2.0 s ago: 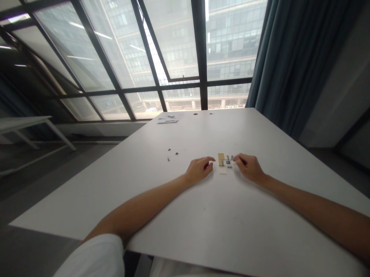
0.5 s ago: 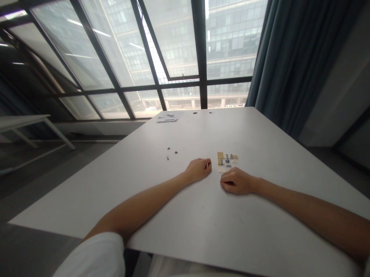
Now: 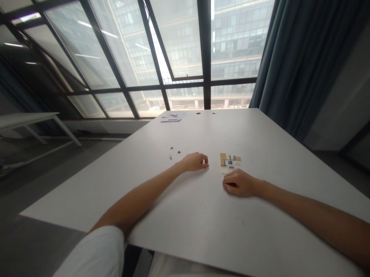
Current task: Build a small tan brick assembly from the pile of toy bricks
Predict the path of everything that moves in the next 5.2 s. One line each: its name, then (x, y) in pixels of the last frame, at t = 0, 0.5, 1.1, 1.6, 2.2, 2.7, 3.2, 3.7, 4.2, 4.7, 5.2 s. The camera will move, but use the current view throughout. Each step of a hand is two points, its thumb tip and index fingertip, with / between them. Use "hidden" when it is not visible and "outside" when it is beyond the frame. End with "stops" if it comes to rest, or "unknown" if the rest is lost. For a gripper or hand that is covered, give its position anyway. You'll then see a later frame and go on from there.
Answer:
small light gray brick: (171, 158) (171, 157) (180, 154) (217, 166) (220, 171) stops
left hand: (207, 166)/(206, 165) (168, 159)/(171, 155) (177, 156)/(178, 155) (213, 168)/(214, 166) (216, 173)/(218, 170) stops
right hand: (227, 186)/(233, 191) (227, 186)/(232, 191) (227, 186)/(232, 191) (225, 171)/(224, 167) (224, 173)/(223, 173) stops

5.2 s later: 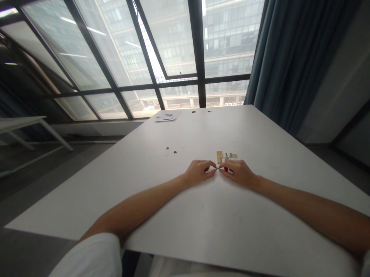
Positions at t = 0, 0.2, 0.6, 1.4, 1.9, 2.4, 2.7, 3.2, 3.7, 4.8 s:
small light gray brick: (218, 168) (218, 168) (218, 168) (232, 152) (229, 164) stops
right hand: (222, 170)/(220, 170) (222, 170)/(221, 170) (222, 170)/(221, 170) (234, 155)/(234, 156) (233, 167)/(233, 168) (231, 167)/(231, 167) (230, 166)/(230, 164) (236, 165)/(233, 164) stops

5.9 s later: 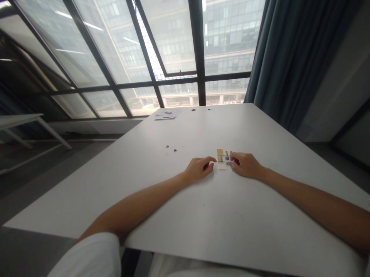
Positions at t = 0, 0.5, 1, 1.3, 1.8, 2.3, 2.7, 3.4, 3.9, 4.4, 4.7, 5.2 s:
small dark gray angular brick: (175, 150) (175, 150) (175, 150) (175, 150) (175, 150) (179, 150) (181, 150) (212, 161) (217, 168) stops
left hand: (211, 165)/(215, 163) (211, 168)/(209, 171) (211, 169)/(209, 172) (202, 157)/(202, 159) (175, 148)/(172, 148) (179, 151)/(178, 148) (180, 150)/(180, 150) (209, 163)/(210, 161) (214, 170)/(215, 168) stops
right hand: (233, 163)/(233, 162) (228, 183)/(234, 186) (227, 189)/(232, 192) (228, 189)/(233, 192) (228, 188)/(233, 191) (228, 188)/(233, 191) (227, 188)/(233, 191) (221, 167)/(221, 165) (220, 170)/(220, 169) stops

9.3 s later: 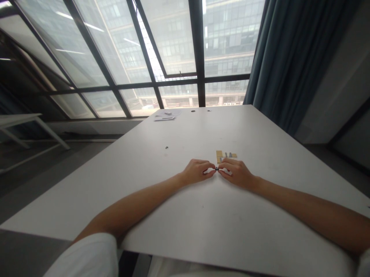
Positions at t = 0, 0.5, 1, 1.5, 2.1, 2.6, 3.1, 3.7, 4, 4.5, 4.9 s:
small dark gray angular brick: (217, 168) (237, 147) (235, 164) stops
left hand: (214, 171)/(214, 169) (212, 168)/(213, 168) (212, 168)/(212, 168) (212, 168)/(212, 169) (211, 168)/(212, 168) (208, 169)/(203, 173) (208, 170)/(203, 174) (209, 170)/(203, 174) (210, 170)/(203, 174) (189, 145)/(187, 149) (169, 147)/(165, 147)
right hand: (221, 170)/(219, 171) (240, 149)/(241, 150) (238, 164)/(239, 165) (238, 164)/(238, 165) (236, 152)/(241, 157) (220, 187)/(225, 190) (219, 189)/(221, 191) stops

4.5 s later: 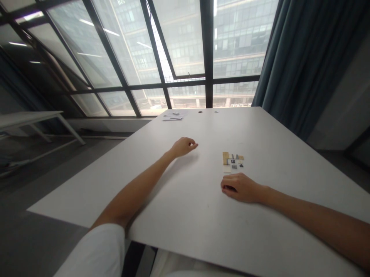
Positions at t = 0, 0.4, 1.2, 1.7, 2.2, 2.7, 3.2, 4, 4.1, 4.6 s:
small dark gray brick: hidden hidden (178, 145) (205, 152) (222, 169) (223, 172) stops
left hand: (196, 145)/(193, 148) (176, 146)/(172, 146) (177, 147)/(176, 146) (203, 153)/(203, 152) (218, 170)/(220, 169) (220, 172)/(221, 171) stops
right hand: (225, 190)/(225, 192) (225, 190)/(226, 192) (225, 189)/(226, 191) (225, 183)/(226, 186) (227, 172)/(224, 169) (228, 172)/(225, 173) stops

